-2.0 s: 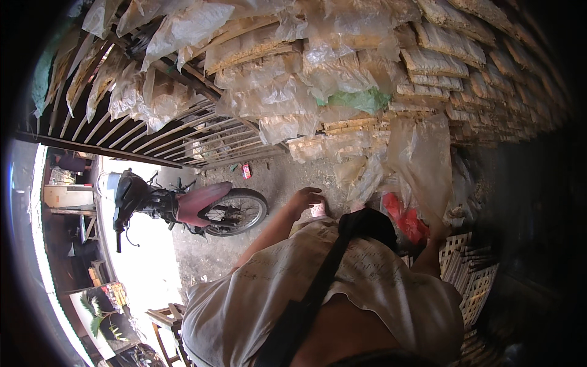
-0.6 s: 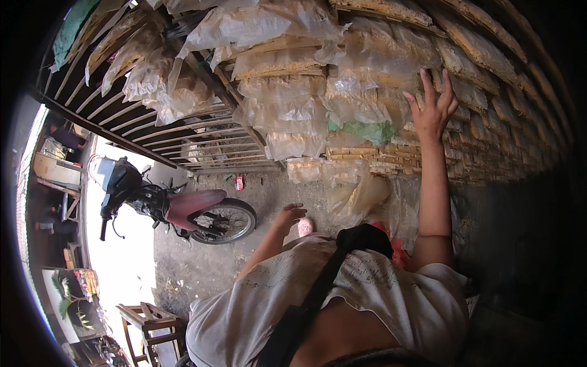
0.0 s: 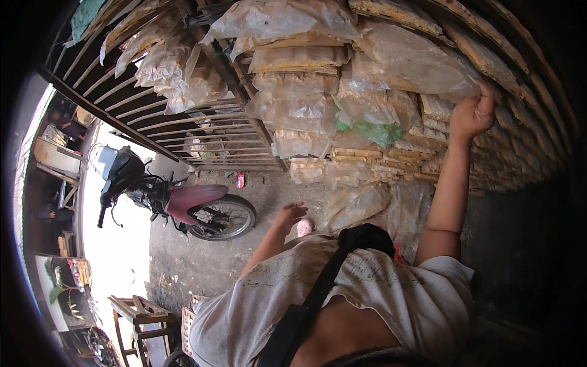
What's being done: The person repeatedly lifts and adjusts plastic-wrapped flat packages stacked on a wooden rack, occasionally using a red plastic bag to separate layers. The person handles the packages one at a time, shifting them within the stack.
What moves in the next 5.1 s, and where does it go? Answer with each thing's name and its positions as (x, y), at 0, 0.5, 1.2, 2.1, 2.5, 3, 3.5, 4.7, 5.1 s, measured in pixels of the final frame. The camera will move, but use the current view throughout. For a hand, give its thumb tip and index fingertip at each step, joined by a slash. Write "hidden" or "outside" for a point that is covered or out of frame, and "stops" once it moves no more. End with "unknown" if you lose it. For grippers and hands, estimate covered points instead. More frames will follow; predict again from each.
clear plastic sheet: (415, 61) (405, 164) (361, 203) (361, 203) (361, 203) (361, 203) (361, 203) hidden hidden
clear plastic sheet: (381, 73) (381, 73) (381, 73) (377, 72) (368, 79) (357, 93) (360, 97) (297, 72) (293, 71)
left hand: (299, 208)/(302, 204) (304, 213)/(307, 210) (291, 222)/(293, 217) (272, 234)/(274, 234) (279, 245)/(277, 246) (281, 189)/(285, 187) (337, 110)/(342, 111) (231, 89)/(239, 77) (224, 88)/(225, 76)
right hand: (474, 92)/(472, 80) (408, 226)/(407, 226) (400, 200)/(398, 200) (403, 90)/(400, 82) (399, 86)/(398, 83) (329, 118)/(330, 115) (420, 98)/(416, 99) (417, 103)/(416, 100) (416, 101)/(413, 97)

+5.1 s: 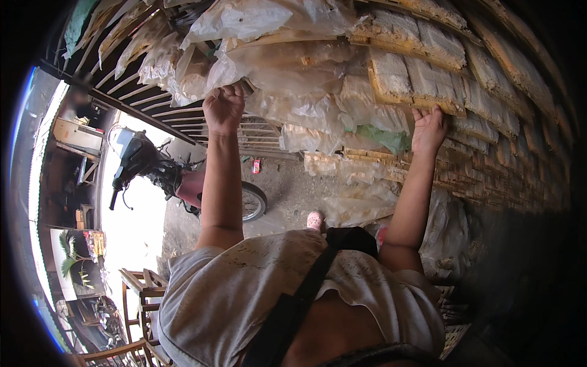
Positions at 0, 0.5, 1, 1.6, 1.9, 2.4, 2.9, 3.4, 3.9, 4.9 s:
clear plastic sheet: (286, 69) (294, 86) (272, 74) (292, 161) (286, 214) (351, 206) (369, 192) stops
clear plastic sheet: (296, 53) (296, 53) (296, 53) (296, 53) (296, 53) (296, 53) (296, 53) (292, 50) (286, 50) (293, 96)
left hand: (214, 89)/(215, 76) (234, 95)/(248, 80) (182, 111)/(188, 96) (193, 221)/(200, 210) (208, 222)/(218, 215) (334, 198)/(335, 197) (359, 162)/(357, 159) (354, 61)/(353, 50) (311, 50)/(307, 51) (270, 161)/(277, 158)
right hand: (436, 108)/(434, 103) (437, 108)/(440, 98) (437, 112)/(438, 101) (436, 104)/(436, 92) (436, 103)/(435, 91) (436, 102)/(435, 90) (437, 102)/(434, 91) (433, 100)/(432, 91) (432, 102)/(432, 91) (437, 101)/(436, 88)

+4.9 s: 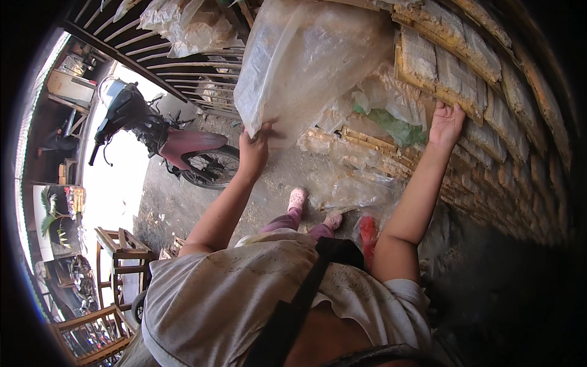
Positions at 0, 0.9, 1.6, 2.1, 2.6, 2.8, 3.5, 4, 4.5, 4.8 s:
bamboo tray of pale fermented cakes: (442, 75) (448, 68) (450, 71) (444, 69) (447, 64) (445, 64) (436, 65) stops
clear plastic sheet: (303, 64) (317, 195) (310, 204) stops
clear plastic sheet: (396, 94) (396, 94) (396, 94) (396, 94) (396, 94) (396, 94) (396, 94) (403, 91) (400, 131) (402, 179)
left hand: (268, 128)/(275, 125) (333, 223)/(329, 221) (324, 196)/(324, 191) (325, 199)/(325, 193) (323, 202)/(322, 197) (321, 203)/(320, 197) (305, 199)/(306, 191) (294, 195)/(296, 189) (327, 164)/(333, 157) (326, 192)/(331, 190)
right hand: (459, 104)/(459, 92) (470, 116)/(470, 97) (470, 134)/(469, 109) (466, 124)/(465, 101) (469, 116)/(469, 95) (469, 111)/(468, 93) (442, 104)/(448, 98) (426, 127)/(425, 122) (387, 209)/(389, 209) (397, 223)/(395, 224)

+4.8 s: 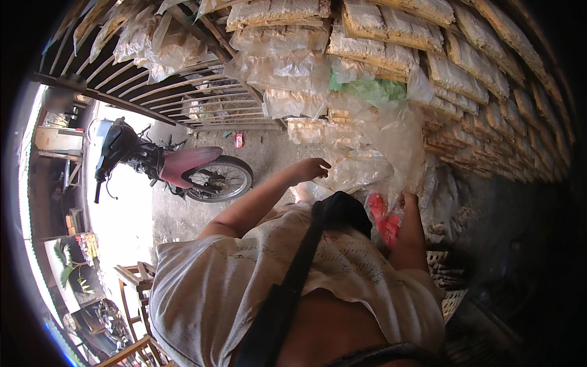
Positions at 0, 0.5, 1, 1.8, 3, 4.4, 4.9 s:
clear plastic sheet: (396, 147) (367, 164) (351, 167) hidden hidden hidden hidden
clear plastic sheet: (367, 73) (367, 73) (357, 75) (384, 121) (357, 170) hidden hidden
green plastic sheet: (371, 89) (371, 89) (371, 89) (371, 89) (366, 86) (389, 175) (392, 206)
left hand: (324, 173)/(328, 170) (305, 180)/(309, 175) (311, 184)/(312, 179) (317, 182)/(322, 179) (310, 195)/(313, 191) (321, 188)/(323, 186) (309, 190)/(310, 187)
right hand: (402, 191)/(400, 192) (392, 147)/(390, 151) (369, 71)/(360, 75) (390, 187)/(390, 193) (379, 92)/(374, 98) (402, 168)/(393, 172) (355, 101)/(353, 105)

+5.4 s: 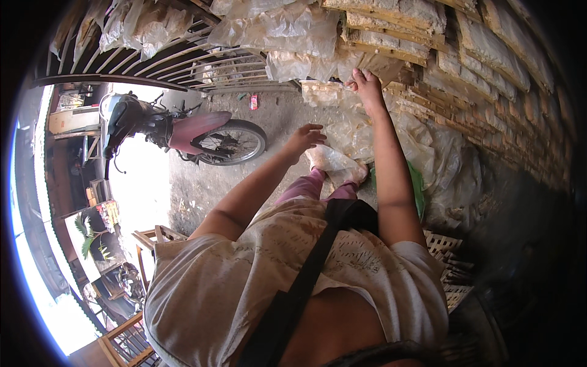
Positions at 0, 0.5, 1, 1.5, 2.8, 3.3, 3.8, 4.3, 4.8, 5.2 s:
clear plastic sheet: (367, 68) (366, 65) (364, 63) (359, 57) (325, 126) (368, 112) (368, 112) (368, 112) hidden hidden
bamboo tray of pale fermented cakes: (384, 78) (384, 78) (384, 71) (380, 67) (387, 71) (385, 72) (386, 71) (381, 66) (384, 70) (373, 66)
left hand: (319, 131)/(322, 127) (350, 70)/(345, 71) (339, 70)/(337, 74) (338, 68)/(338, 71) (265, 195)/(264, 194) (350, 110)/(351, 107) (347, 71)/(348, 65) (348, 69)/(345, 60) (348, 74)/(347, 64) (341, 60)/(341, 55)
right hand: (355, 70)/(350, 76) (342, 77)/(338, 82) (399, 69)/(395, 65) (399, 68)/(393, 64) (411, 89)/(407, 87) (412, 90)/(407, 87) (405, 90)/(404, 87) (409, 74)/(408, 72) (407, 83)/(406, 80) (402, 69)/(405, 65)

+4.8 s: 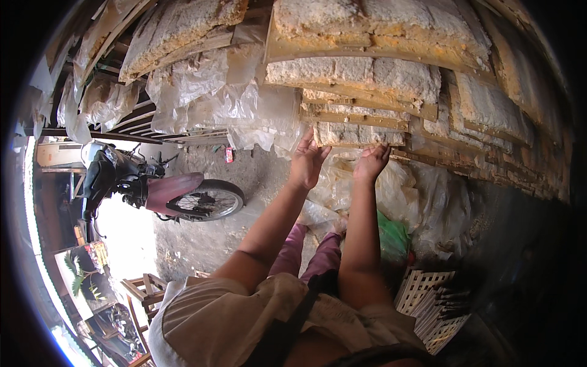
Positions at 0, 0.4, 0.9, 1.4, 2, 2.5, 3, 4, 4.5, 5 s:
bamboo tray of pale fermented cakes: (356, 136) (343, 132) (345, 132) (345, 132) (345, 132) (345, 132) (345, 132) (345, 132) (345, 132) hidden
clear plastic sheet: hidden hidden hidden (382, 138) (373, 140) (325, 150) (376, 199) (373, 178) stops
clear plastic sheet: hidden hidden hidden hidden hidden hidden (340, 156) (340, 156) (341, 157) (349, 203)
left hand: (315, 141)/(314, 127) (307, 123)/(307, 115) (292, 134)/(298, 133) (304, 158)/(308, 156) (301, 172)/(312, 171) (299, 158)/(303, 157) (336, 238)/(336, 230) (314, 226)/(316, 219) (303, 216)/(303, 209) (309, 221)/(311, 217)
right hand: (384, 141)/(384, 135) (379, 125)/(382, 118) (381, 140)/(381, 139) (377, 135)/(392, 143) (382, 135)/(382, 134) (320, 185)/(318, 182) (398, 238)/(396, 239) (358, 147)/(356, 147) (333, 167)/(331, 172) (389, 233)/(386, 232)

